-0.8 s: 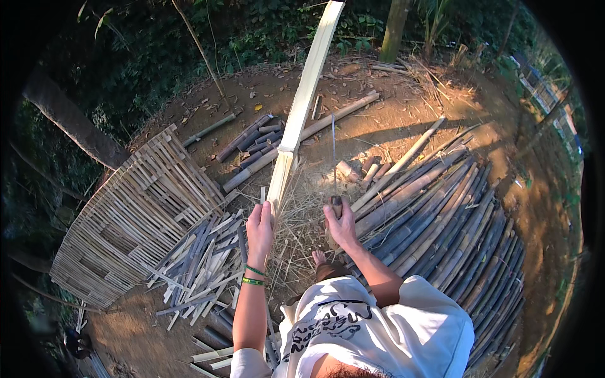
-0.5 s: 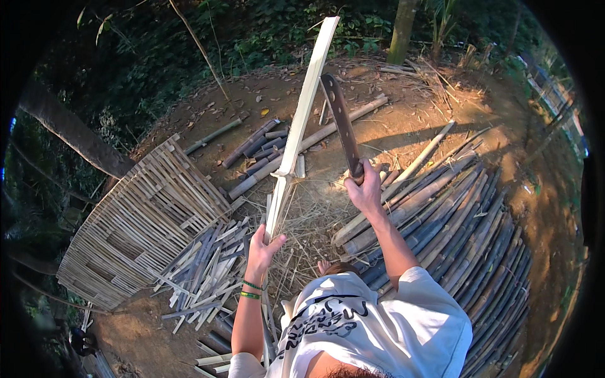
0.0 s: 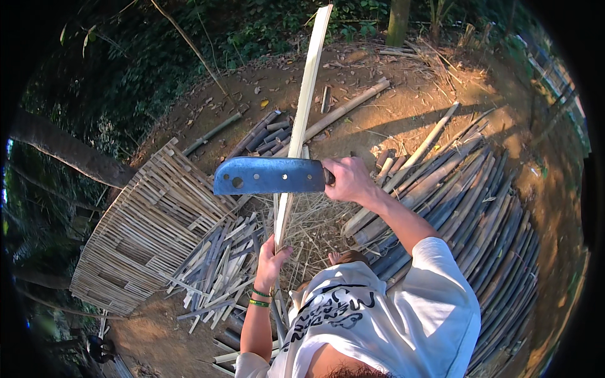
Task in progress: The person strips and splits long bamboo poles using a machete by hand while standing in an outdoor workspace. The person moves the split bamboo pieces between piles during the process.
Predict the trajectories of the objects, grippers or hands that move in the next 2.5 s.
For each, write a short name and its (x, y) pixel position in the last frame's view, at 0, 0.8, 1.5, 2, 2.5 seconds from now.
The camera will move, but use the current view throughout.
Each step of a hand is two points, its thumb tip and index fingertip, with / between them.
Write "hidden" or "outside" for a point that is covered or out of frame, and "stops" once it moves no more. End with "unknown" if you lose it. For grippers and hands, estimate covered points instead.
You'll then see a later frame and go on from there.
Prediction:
long pale bamboo strip: (287, 197) (279, 182) (268, 189) (276, 173) (275, 184)
machete with perforated blade: (288, 177) (289, 98) (279, 137) (314, 16) outside
left hand: (291, 249)/(290, 240) (283, 253)/(280, 252) (274, 257)/(274, 256) (281, 244)/(277, 245) (263, 235)/(277, 248)
right hand: (324, 179)/(329, 168) (329, 118)/(332, 113) (319, 127)/(318, 119) (350, 25)/(348, 20) (392, 30)/(402, 36)

